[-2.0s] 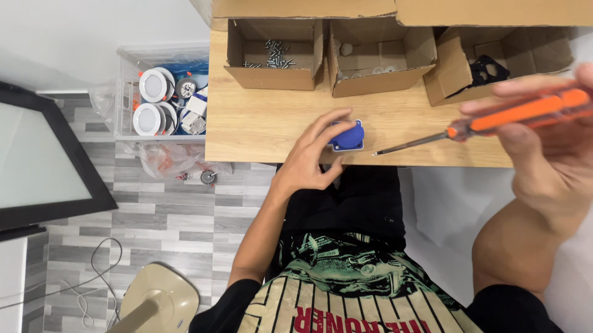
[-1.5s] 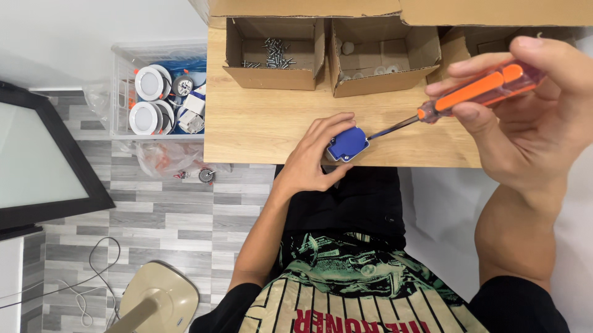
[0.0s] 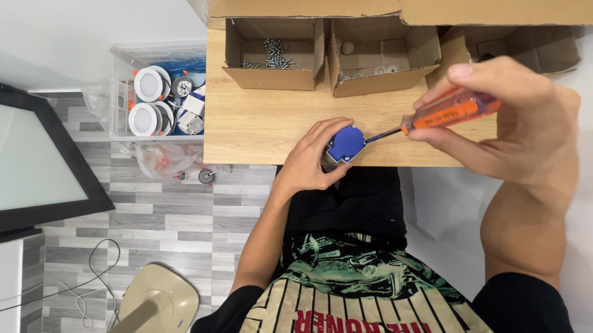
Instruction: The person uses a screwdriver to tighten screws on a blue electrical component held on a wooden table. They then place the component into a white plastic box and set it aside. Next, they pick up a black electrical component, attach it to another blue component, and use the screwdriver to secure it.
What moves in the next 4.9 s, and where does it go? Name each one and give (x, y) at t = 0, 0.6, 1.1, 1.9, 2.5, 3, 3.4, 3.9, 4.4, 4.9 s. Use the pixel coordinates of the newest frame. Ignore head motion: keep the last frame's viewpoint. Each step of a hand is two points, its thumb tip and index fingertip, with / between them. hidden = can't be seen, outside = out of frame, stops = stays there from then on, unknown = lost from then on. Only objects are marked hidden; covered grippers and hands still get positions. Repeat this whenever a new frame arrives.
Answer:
orange-handled screwdriver: (422, 120) (417, 120) (415, 136) (410, 129) (410, 131) (416, 135) (420, 129) (418, 131) (408, 131) (409, 133)
right hand: (416, 136)/(460, 76) (417, 136)/(450, 75) (437, 151)/(435, 99) (405, 146)/(447, 85) (420, 150)/(441, 96) (448, 147)/(442, 100) (414, 152)/(460, 87) (414, 147)/(456, 94) (423, 144)/(430, 100) (435, 149)/(449, 93)

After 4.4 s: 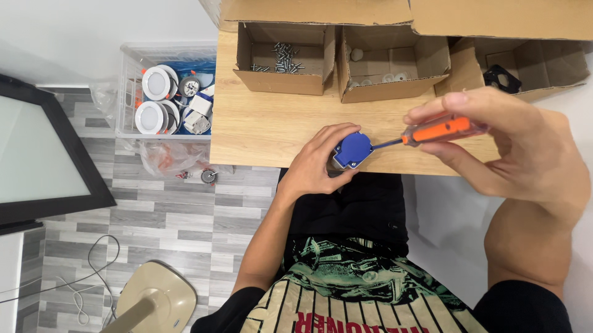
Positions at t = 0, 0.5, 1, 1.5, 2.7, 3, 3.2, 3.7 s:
orange-handled screwdriver: (417, 137) (419, 139) (411, 141) (414, 139) (409, 118) (404, 109) (405, 111) (402, 113)
left hand: (358, 174)/(360, 133) (358, 174)/(360, 133) (358, 174)/(360, 133) (364, 176)/(359, 134) (369, 171)/(350, 136) (372, 166)/(347, 138) stops
right hand: (431, 150)/(441, 108) (443, 156)/(461, 101) (410, 164)/(438, 119) (400, 157)/(444, 115) (400, 122)/(463, 84) (407, 121)/(451, 69) (411, 123)/(462, 78) (395, 128)/(462, 73)

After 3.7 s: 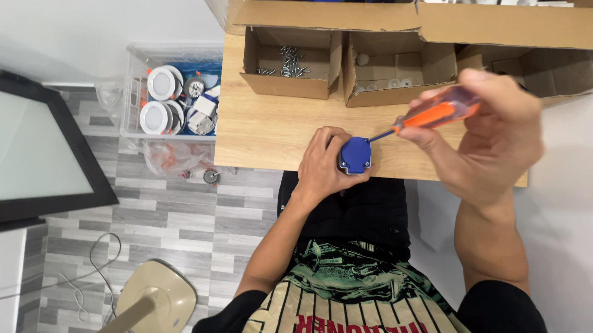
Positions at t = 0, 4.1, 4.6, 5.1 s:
orange-handled screwdriver: (410, 121) (423, 134) stops
blue socket with white housing: (355, 155) (350, 135) (373, 166) (371, 172)
left hand: (374, 171)/(352, 144) (352, 159)/(338, 126) (362, 186)/(378, 179) (370, 192)/(365, 147)
right hand: (403, 135)/(472, 83) (463, 258)/(434, 249) (394, 175)/(384, 139) (376, 193)/(387, 153)

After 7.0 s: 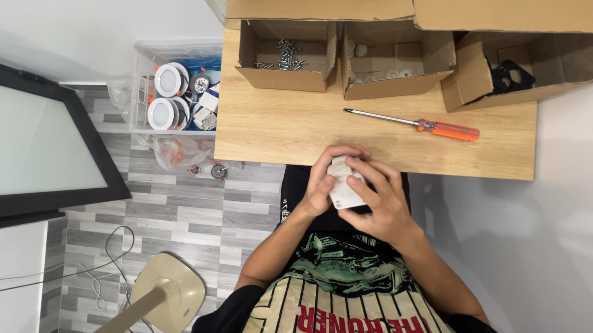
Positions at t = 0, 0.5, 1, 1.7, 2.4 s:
blue socket with white housing: (346, 183) (333, 180) (322, 178) (161, 100) (210, 69)
left hand: (332, 181)/(360, 153) (318, 155)/(363, 160) (341, 211)/(330, 155) (144, 92)/(159, 91) (129, 34)/(133, 31)
right hand: (339, 201)/(345, 180) (332, 202)/(344, 183) (346, 182)/(356, 166) (356, 161)/(359, 165) (357, 162)/(359, 169)

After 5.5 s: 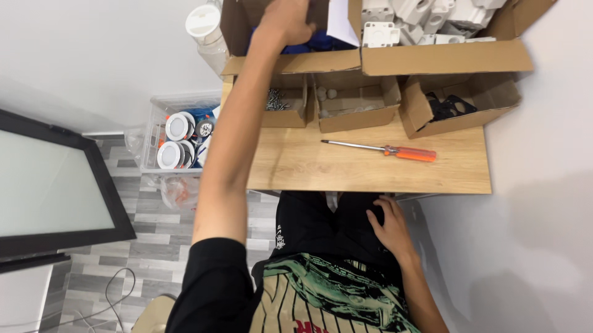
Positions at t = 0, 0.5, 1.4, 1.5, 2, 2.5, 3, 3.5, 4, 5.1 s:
blue socket with black terminal core: hidden hidden (293, 171) (304, 173) (341, 177) (344, 180) (339, 181) (342, 171) (343, 163) (346, 162)
black gasket: hidden hidden hidden hidden hidden hidden (450, 108) (471, 117) (368, 164) (346, 160)
left hand: (324, 27)/outside (350, 40)/(341, 25) (300, 192)/(289, 162) (315, 194)/(303, 164) (344, 193)/(349, 172) (342, 197)/(351, 172) (334, 200)/(351, 172) (335, 185)/(349, 164) (339, 177)/(343, 173) (341, 169)/(343, 168)
right hand: (372, 216)/(375, 208) (380, 232)/(382, 221) (441, 117)/(439, 114) (441, 113)/(439, 118) (432, 110)/(437, 100) (455, 106)/(439, 102) (468, 104)/(458, 101) (492, 108)/(489, 107) (382, 157)/(391, 149) (357, 172)/(353, 169)

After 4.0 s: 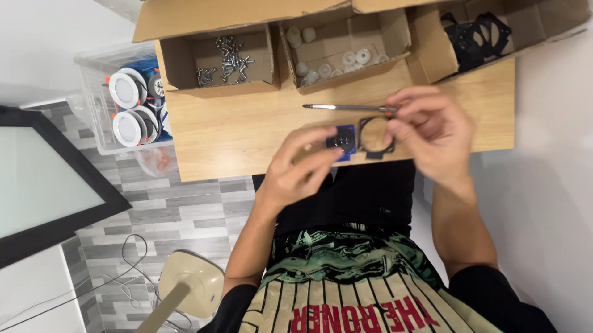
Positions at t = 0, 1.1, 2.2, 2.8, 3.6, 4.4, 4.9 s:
black gasket: (375, 137) (344, 133) (341, 136) (342, 137) (343, 140) (339, 143) (338, 146)
left hand: (338, 159)/(344, 157) (339, 147)/(343, 148) (334, 149)/(339, 149) (335, 150)/(338, 150) (334, 154)/(336, 154) (343, 164)/(335, 130) (342, 164)/(338, 139)
right hand: (394, 125)/(407, 114) (359, 144)/(355, 144) (354, 146)/(351, 146) (354, 146)/(351, 146) (357, 151)/(356, 152) (352, 156)/(351, 156) (362, 144)/(357, 136)

